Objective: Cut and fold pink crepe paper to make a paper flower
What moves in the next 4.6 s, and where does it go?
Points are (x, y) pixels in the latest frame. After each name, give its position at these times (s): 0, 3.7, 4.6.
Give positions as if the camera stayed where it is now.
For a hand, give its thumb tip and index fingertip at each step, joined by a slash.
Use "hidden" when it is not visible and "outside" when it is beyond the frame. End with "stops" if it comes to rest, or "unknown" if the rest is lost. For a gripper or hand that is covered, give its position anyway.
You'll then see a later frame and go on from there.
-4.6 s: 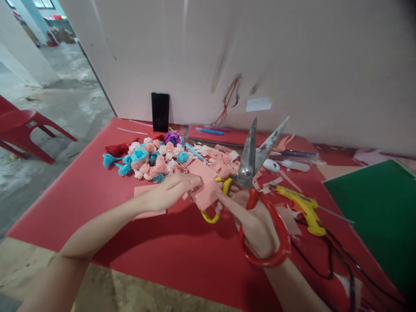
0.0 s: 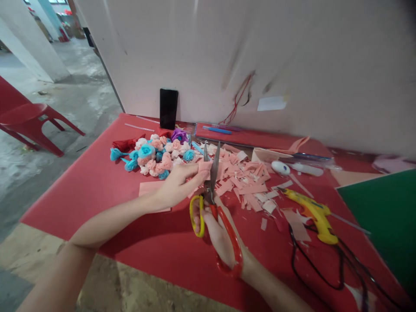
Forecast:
scissors with red and yellow handles: (213, 206) (219, 216) (216, 213)
small folded pink crepe paper piece: (203, 171) (198, 173) (196, 177)
left hand: (206, 171)/(189, 184) (202, 176)/(181, 188) (199, 180)/(178, 186)
right hand: (198, 204)/(194, 200) (204, 209)/(204, 221) (201, 209)/(196, 215)

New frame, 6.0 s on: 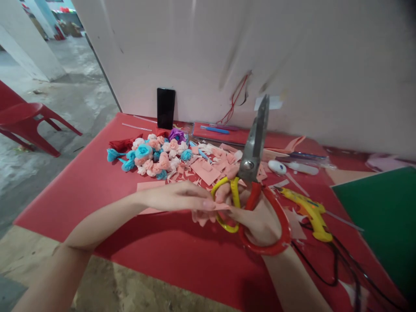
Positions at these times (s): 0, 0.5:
scissors with red and yellow handles: (249, 180) (265, 182)
small folded pink crepe paper piece: (216, 207) (215, 196)
left hand: (218, 204)/(208, 221) (219, 204)/(202, 205)
right hand: (218, 202)/(225, 190) (225, 192)/(224, 192)

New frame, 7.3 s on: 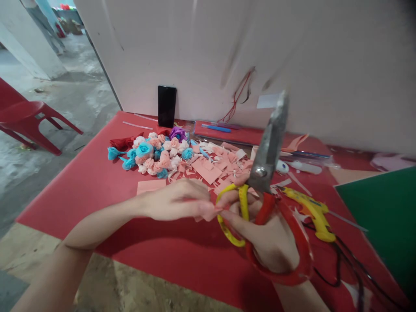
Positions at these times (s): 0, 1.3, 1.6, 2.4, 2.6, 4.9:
scissors with red and yellow handles: (261, 192) (275, 196) (275, 191) (273, 194) (289, 193) hidden
small folded pink crepe paper piece: (212, 210) (219, 216) (219, 210) (218, 207) (221, 215) (194, 181)
left hand: (222, 208)/(198, 223) (225, 218)/(214, 229) (221, 208)/(210, 223) (222, 212)/(211, 225) (225, 201)/(217, 242) (201, 177)/(191, 200)
right hand: (216, 203)/(230, 187) (226, 201)/(230, 211) (229, 197)/(225, 203) (220, 204)/(231, 199) (226, 206)/(247, 193) unknown

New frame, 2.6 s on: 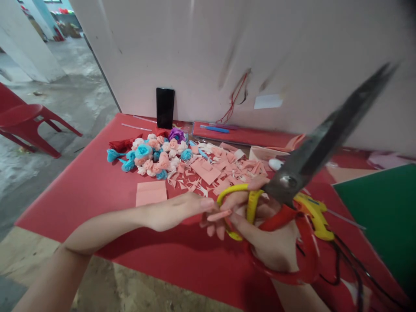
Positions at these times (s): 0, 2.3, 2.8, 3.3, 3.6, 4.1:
scissors with red and yellow handles: (285, 192) hidden hidden (219, 215) stops
small folded pink crepe paper piece: (219, 215) (192, 181) stops
left hand: (222, 201)/(216, 242) (199, 177)/(190, 201) (199, 179)/(190, 203) (196, 176)/(186, 202) (198, 179)/(188, 201) (197, 178)/(190, 203)

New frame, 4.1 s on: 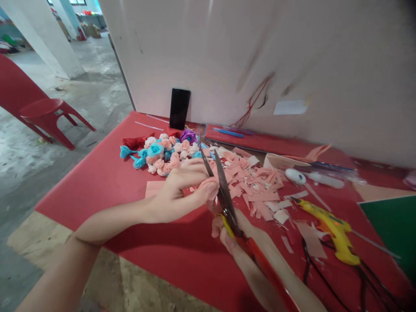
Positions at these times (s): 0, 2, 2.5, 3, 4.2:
scissors with red and yellow handles: (233, 224) hidden (239, 224) (283, 198) (324, 207)
small folded pink crepe paper piece: (211, 186) (211, 187) (211, 185) (225, 211) (237, 234)
left hand: (217, 182)/(207, 207) (220, 182)/(204, 209) (219, 182)/(202, 204) (231, 212)/(214, 231) (240, 218)/(234, 247)

